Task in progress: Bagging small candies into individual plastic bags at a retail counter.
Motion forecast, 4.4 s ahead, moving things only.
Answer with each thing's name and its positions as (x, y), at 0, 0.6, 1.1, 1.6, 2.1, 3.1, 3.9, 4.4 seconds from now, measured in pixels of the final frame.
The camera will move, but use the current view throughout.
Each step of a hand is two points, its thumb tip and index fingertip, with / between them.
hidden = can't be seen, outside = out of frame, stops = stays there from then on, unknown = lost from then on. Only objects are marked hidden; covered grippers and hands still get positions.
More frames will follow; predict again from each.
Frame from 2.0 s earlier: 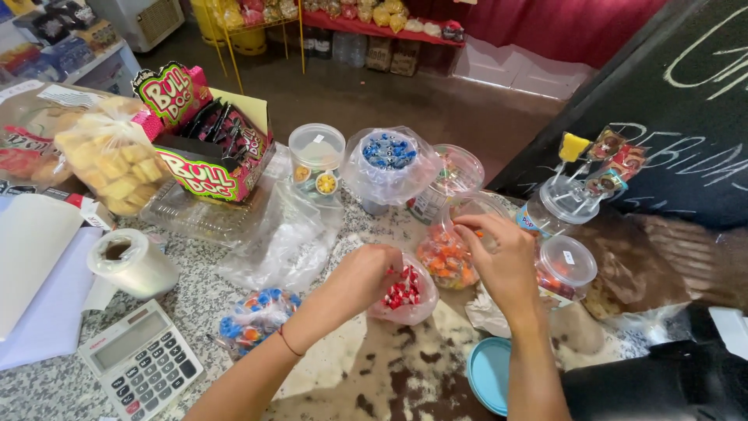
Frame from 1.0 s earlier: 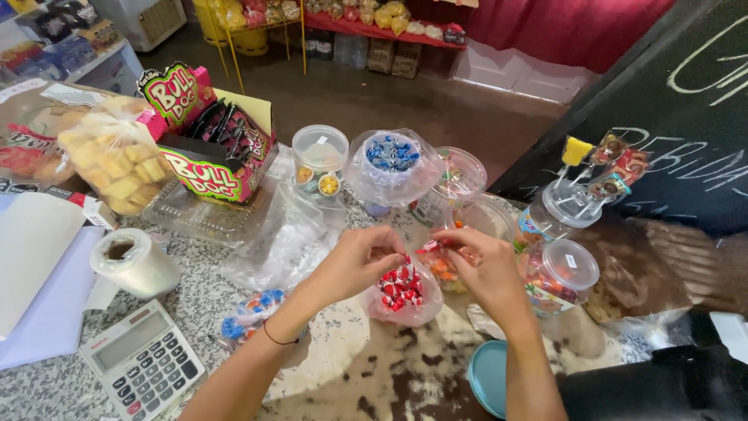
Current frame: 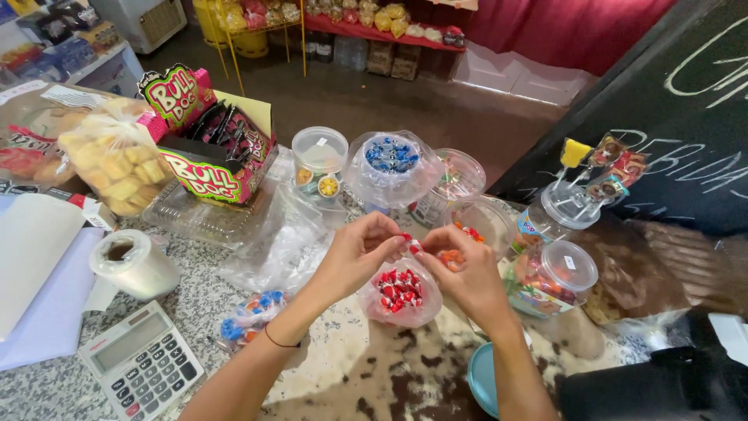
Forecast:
red wrapped candies: hidden hidden hidden (413, 251) (496, 210) hidden hidden hidden
left hand: (404, 241)/(404, 235) (394, 299)/(396, 282) (384, 295)/(390, 296) (405, 255)/(410, 248) (382, 281)/(393, 280) (377, 285)/(382, 285) (414, 268)/(416, 263) (401, 312)/(405, 295)
right hand: (415, 257)/(418, 247) (482, 224)/(483, 221) (464, 230)/(466, 227) (416, 258)/(412, 243) (505, 220)/(504, 210) (468, 232)/(466, 226) (474, 229)/(473, 217) (494, 240)/(491, 233)

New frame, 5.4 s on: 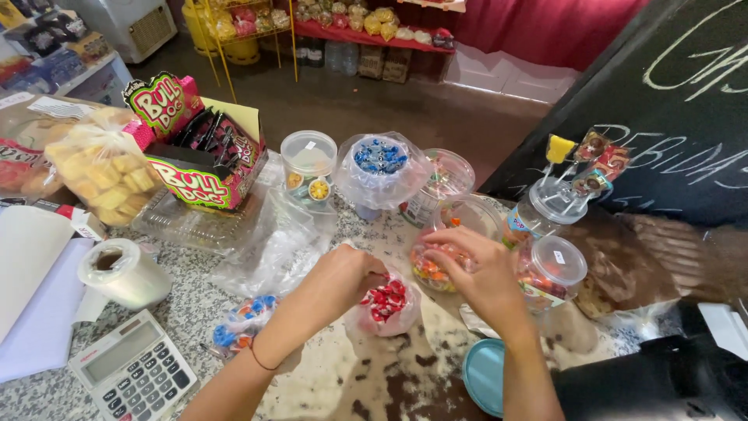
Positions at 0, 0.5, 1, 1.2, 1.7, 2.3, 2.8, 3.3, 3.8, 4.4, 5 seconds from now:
red wrapped candies: hidden (404, 253) (494, 225) hidden hidden hidden hidden hidden hidden hidden hidden
red wrapped candies: hidden hidden hidden hidden hidden hidden hidden hidden hidden (406, 257) (493, 222)
left hand: (380, 284)/(374, 293) (400, 265)/(405, 262) (372, 306)/(374, 312) (365, 305)/(371, 309) (364, 292)/(374, 285) (411, 271)/(417, 237) (376, 317)/(385, 306) (371, 309)/(379, 313) (368, 293)/(370, 296) (402, 270)/(401, 244) (394, 275)/(400, 265)
right hand: (425, 254)/(420, 244) (412, 261)/(405, 249) (493, 229)/(489, 217) (490, 232)/(487, 221) (447, 238)/(444, 230) (416, 255)/(415, 229) (490, 225)/(489, 211) (481, 224)/(477, 216) (453, 231)/(450, 223) (410, 264)/(404, 246) (490, 225)/(492, 215)

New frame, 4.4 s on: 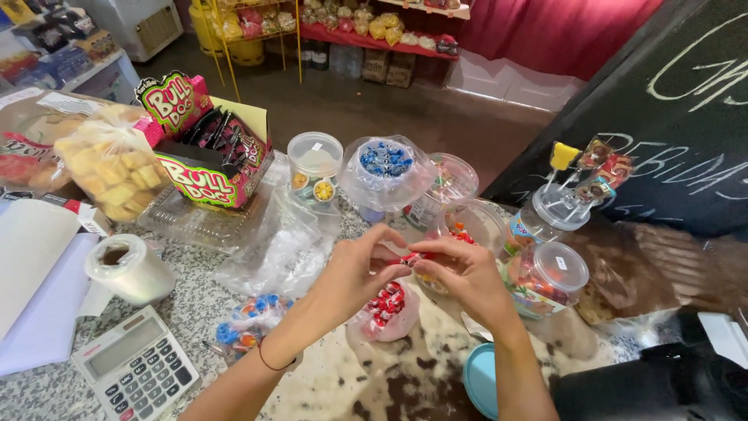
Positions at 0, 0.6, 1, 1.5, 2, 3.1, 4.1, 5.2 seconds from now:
red wrapped candies: (410, 258) (496, 226) hidden hidden hidden hidden hidden hidden
red wrapped candies: hidden hidden hidden hidden (385, 271) (492, 222) hidden hidden
left hand: (407, 271)/(406, 245) (398, 276)/(404, 266) (377, 312)/(379, 320) (375, 307)/(383, 318) (395, 280)/(394, 276) (374, 312)/(378, 313) (359, 305)/(375, 313) (403, 258)/(405, 239)
right hand: (414, 265)/(408, 247) (493, 229)/(495, 219) (493, 227)/(494, 218) (474, 231)/(473, 220) (444, 238)/(441, 230) (491, 231)/(491, 221) (483, 232)/(483, 221) (427, 255)/(425, 237)

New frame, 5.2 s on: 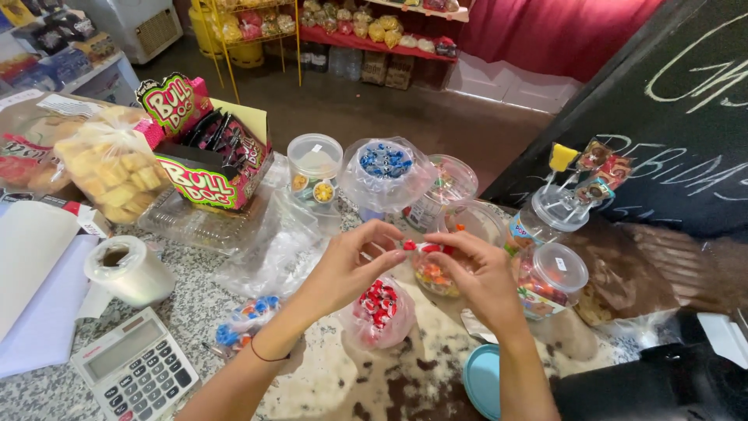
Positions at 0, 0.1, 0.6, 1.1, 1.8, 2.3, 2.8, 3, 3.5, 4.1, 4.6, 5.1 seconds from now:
red wrapped candies: (422, 248) (453, 229) hidden hidden hidden hidden hidden hidden hidden hidden hidden hidden
red wrapped candies: hidden hidden hidden hidden (394, 252) (412, 252) (491, 221) hidden hidden hidden hidden hidden
left hand: (405, 259)/(406, 240) (392, 276)/(392, 269) (399, 316)/(393, 308) (368, 308)/(369, 312) (399, 264)/(399, 253) (407, 257)/(407, 246) (371, 299)/(362, 310) (376, 321)/(373, 315) (379, 310)/(383, 317) (378, 315)/(390, 319) (385, 291)/(383, 294) (405, 259)/(407, 225)
right hand: (429, 256)/(426, 238) (455, 238)/(452, 221) (491, 235)/(491, 227) (483, 236)/(483, 226) (425, 260)/(420, 237) (417, 260)/(413, 243) (495, 227)/(498, 217) (487, 236)/(490, 224) (485, 235)/(487, 222) (481, 236)/(483, 223) (468, 237)/(468, 229) (415, 271)/(411, 246)

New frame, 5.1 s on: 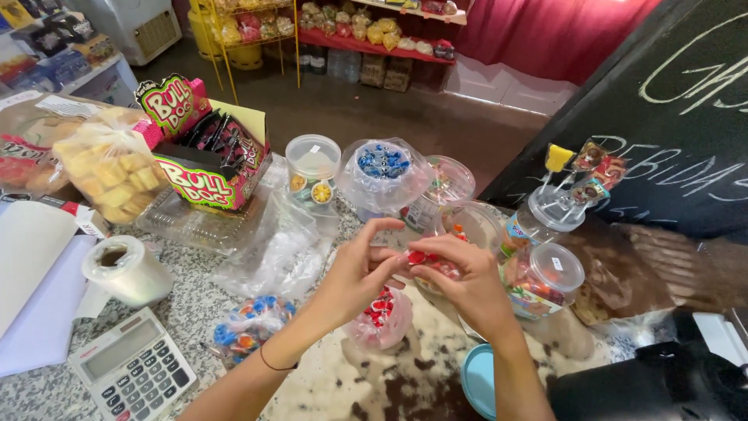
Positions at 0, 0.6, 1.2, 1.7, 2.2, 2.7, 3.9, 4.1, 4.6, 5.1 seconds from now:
red wrapped candies: hidden hidden hidden hidden (388, 263) (410, 256) hidden hidden hidden hidden
red wrapped candies: hidden hidden hidden hidden hidden hidden hidden hidden (377, 270) (407, 253)
left hand: (402, 258)/(403, 224) (359, 313)/(362, 315) (370, 312)/(367, 309) (371, 299)/(376, 297) (372, 261)/(377, 265) (394, 258)/(404, 252) (390, 306)/(382, 319) (386, 300)/(379, 314) (362, 271)/(364, 278) (406, 257)/(405, 251)
right hand: (412, 270)/(407, 245) (487, 231)/(489, 222) (481, 232)/(481, 223) (477, 233)/(477, 225) (451, 239)/(446, 229) (414, 264)/(409, 246) (472, 236)/(470, 232) (470, 236)/(469, 232) (455, 240)/(450, 233) (413, 264)/(409, 246)

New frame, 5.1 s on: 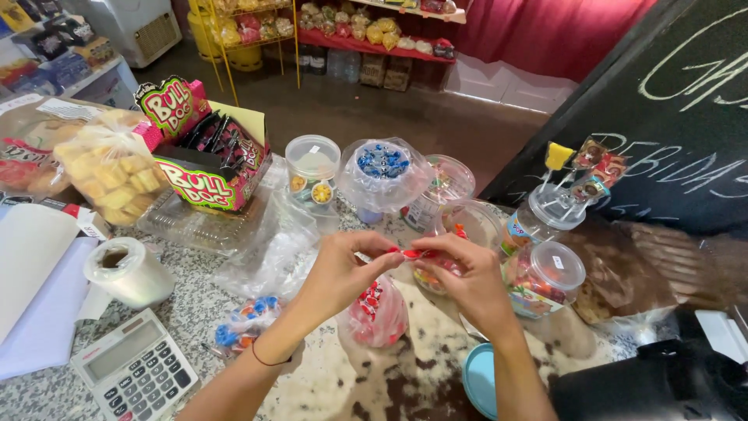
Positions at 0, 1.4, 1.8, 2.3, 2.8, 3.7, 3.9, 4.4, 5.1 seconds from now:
red wrapped candies: hidden hidden hidden (392, 260) (414, 254) hidden hidden hidden hidden
left hand: (406, 256)/(404, 251) (368, 310)/(389, 280) (367, 308)/(376, 313) (394, 264)/(396, 255) (406, 257)/(409, 234) (370, 317)/(375, 317) (377, 314)/(383, 316) (356, 313)/(376, 312) (372, 314)/(380, 322)
right hand: (413, 264)/(408, 246) (480, 237)/(478, 229) (477, 237)/(476, 229) (451, 235)/(441, 231) (417, 264)/(410, 245) (490, 236)/(487, 220) (486, 237)/(485, 222) (477, 238)/(480, 222) (472, 240)/(473, 225)

